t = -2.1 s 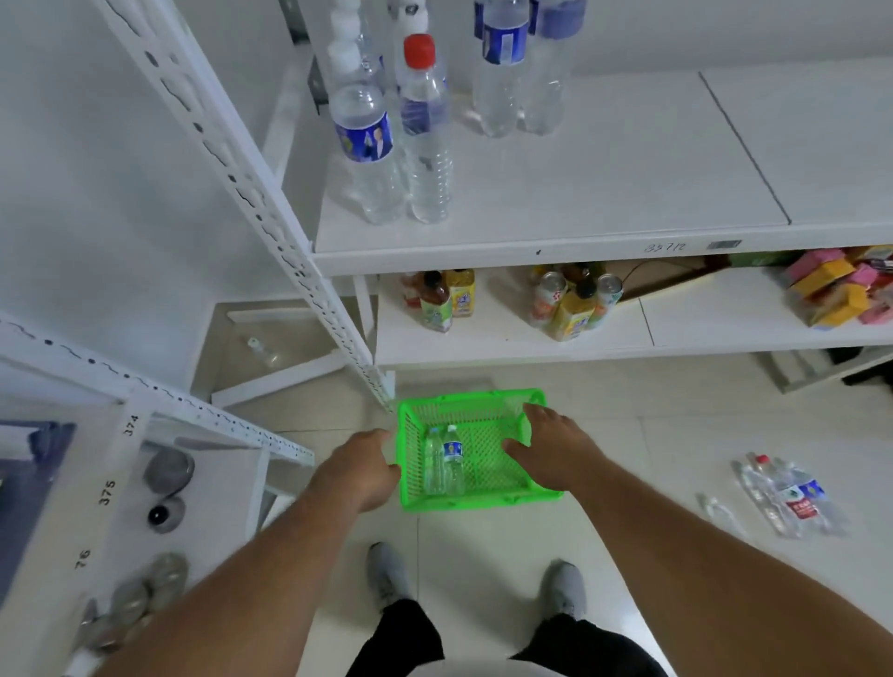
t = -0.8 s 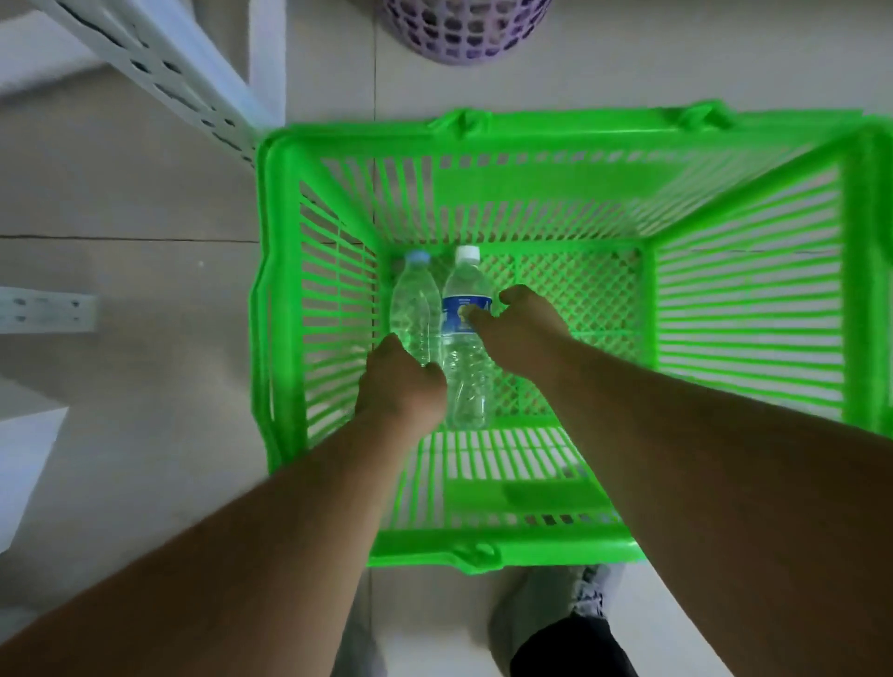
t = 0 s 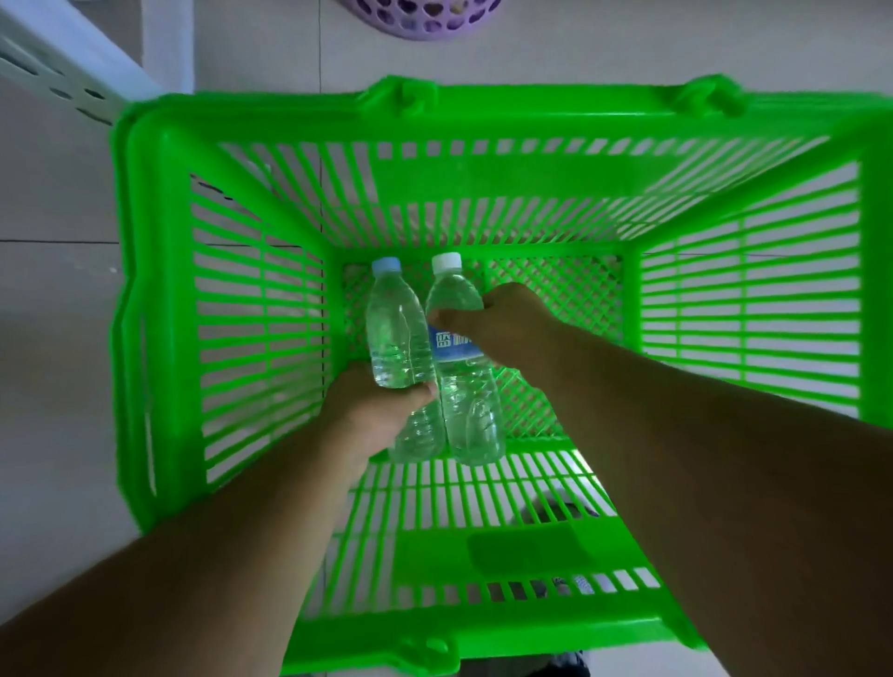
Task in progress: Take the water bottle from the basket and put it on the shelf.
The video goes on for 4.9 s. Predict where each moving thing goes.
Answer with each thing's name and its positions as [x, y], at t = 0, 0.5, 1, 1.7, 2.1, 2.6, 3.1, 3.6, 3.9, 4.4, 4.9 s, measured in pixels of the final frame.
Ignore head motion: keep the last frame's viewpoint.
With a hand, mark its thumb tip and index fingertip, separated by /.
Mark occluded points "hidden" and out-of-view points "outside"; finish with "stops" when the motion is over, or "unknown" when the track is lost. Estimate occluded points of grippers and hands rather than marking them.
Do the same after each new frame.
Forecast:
white-capped bottle with blue label: [463, 360] [559, 354] hidden hidden hidden hidden hidden hidden hidden hidden hidden
left hand: [439, 383]/[409, 377] [443, 436]/[415, 423] unknown
right hand: [429, 309]/[469, 325] [527, 255]/[550, 288] unknown

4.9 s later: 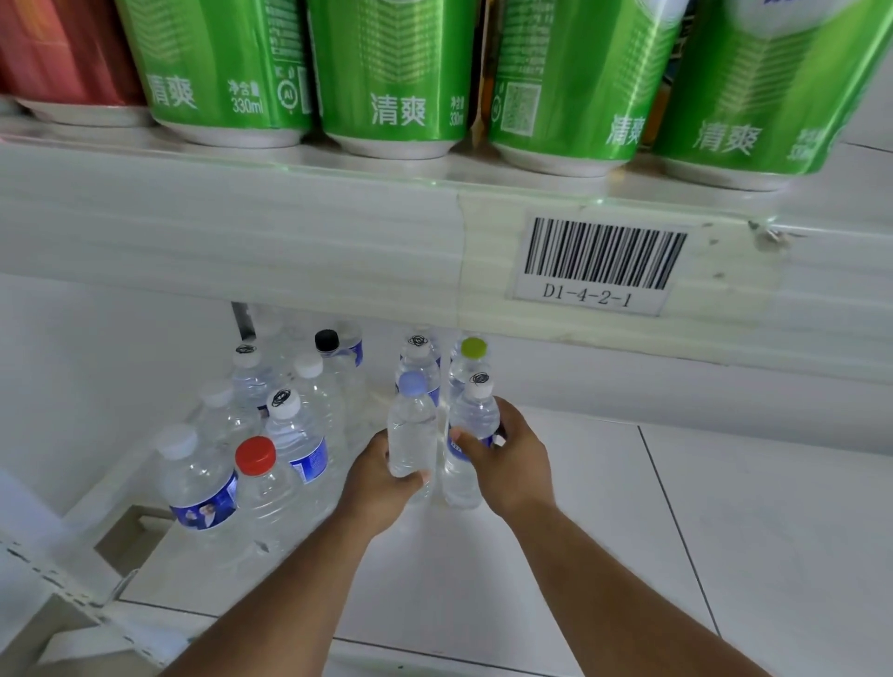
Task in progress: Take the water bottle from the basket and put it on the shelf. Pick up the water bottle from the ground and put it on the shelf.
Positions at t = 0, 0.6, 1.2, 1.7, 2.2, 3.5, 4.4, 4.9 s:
left hand: [425, 475]/[412, 437] [420, 508]/[396, 470] outside/[450, 581] outside outside outside outside outside
right hand: [458, 433]/[474, 408] [465, 471]/[503, 440] outside/[551, 617] outside unknown

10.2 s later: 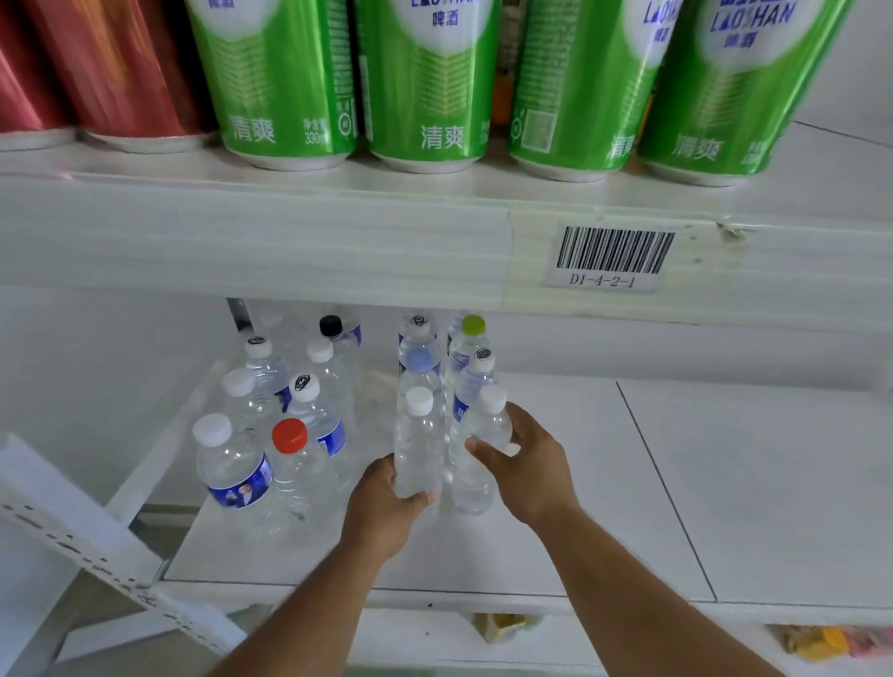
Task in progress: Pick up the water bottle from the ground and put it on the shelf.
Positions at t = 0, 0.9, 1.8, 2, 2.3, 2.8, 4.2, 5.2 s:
left hand: [435, 494]/[414, 463] [438, 505]/[418, 465] outside outside outside outside outside outside
right hand: [471, 441]/[481, 412] [475, 465]/[501, 423] outside outside outside outside outside outside

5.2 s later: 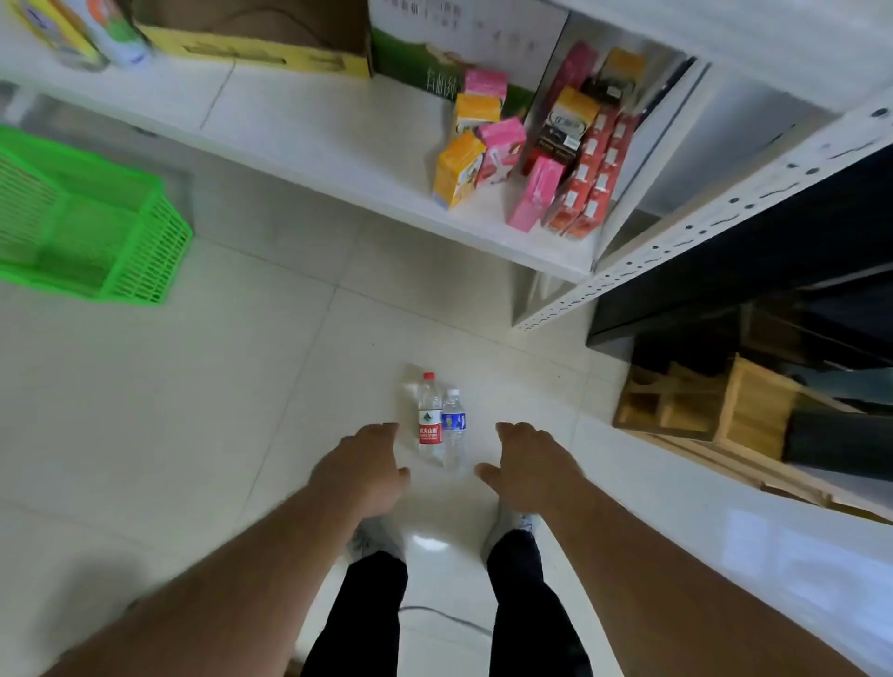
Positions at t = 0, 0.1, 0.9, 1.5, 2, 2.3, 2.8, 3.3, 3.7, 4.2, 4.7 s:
red-capped bottle with red label: [430, 417] [430, 417] [430, 417] [416, 414] [409, 410] [386, 375] [29, 258] hidden hidden hidden hidden
white-capped bottle with blue and yellow label: [453, 427] [453, 427] [453, 427] [462, 430] [461, 411] [453, 354] hidden hidden hidden hidden hidden
left hand: [409, 463]/[394, 414] [417, 453]/[402, 413] [441, 430]/[417, 429] [431, 431]/[414, 427] [422, 428]/[410, 424] [404, 402]/[388, 390] [185, 426]/[86, 341] unknown
right hand: [475, 462]/[500, 434] [468, 453]/[488, 425] [447, 423]/[463, 421] [452, 416]/[467, 420] [451, 397]/[463, 399] [440, 338]/[453, 335] unknown

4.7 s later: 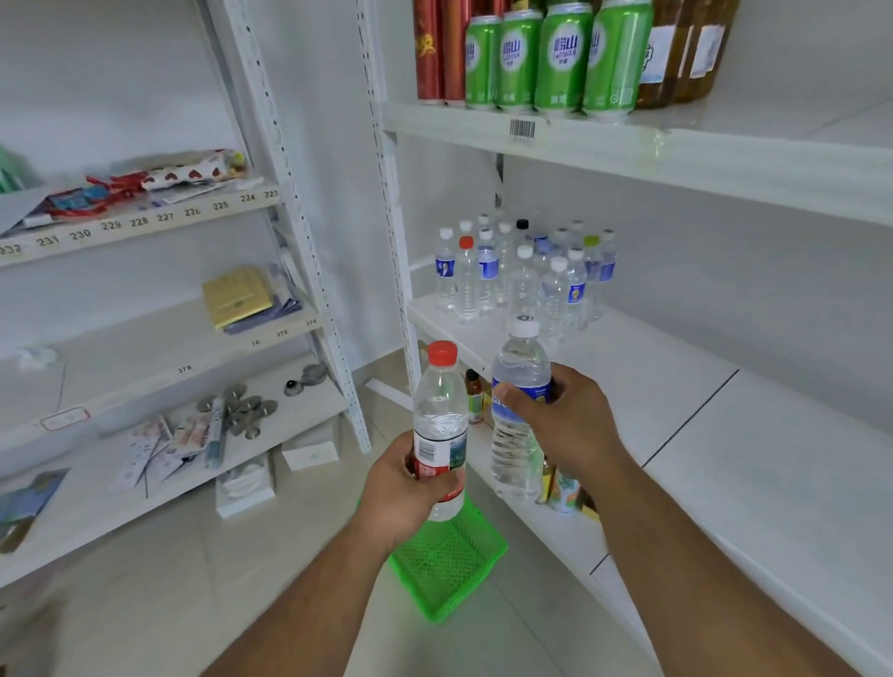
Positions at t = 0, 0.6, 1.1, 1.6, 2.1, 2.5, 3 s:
red-capped bottle with red label: [441, 431] [427, 357] [463, 333] [485, 312] [500, 316] [507, 312] [507, 311]
white-capped bottle with blue and yellow label: [519, 410] [461, 332] [493, 320] [515, 303] [518, 303] [514, 292] [521, 308]
left hand: [461, 477]/[443, 441] [422, 386]/[423, 358] [452, 359]/[457, 334] [481, 333]/[482, 311] [496, 332]/[498, 313] stops
right hand: [502, 389]/[513, 375] [456, 315]/[470, 311] [488, 309]/[505, 304] [506, 303]/[519, 295] [509, 300]/[532, 294] [510, 299]/[523, 278] [509, 309]/[537, 309]

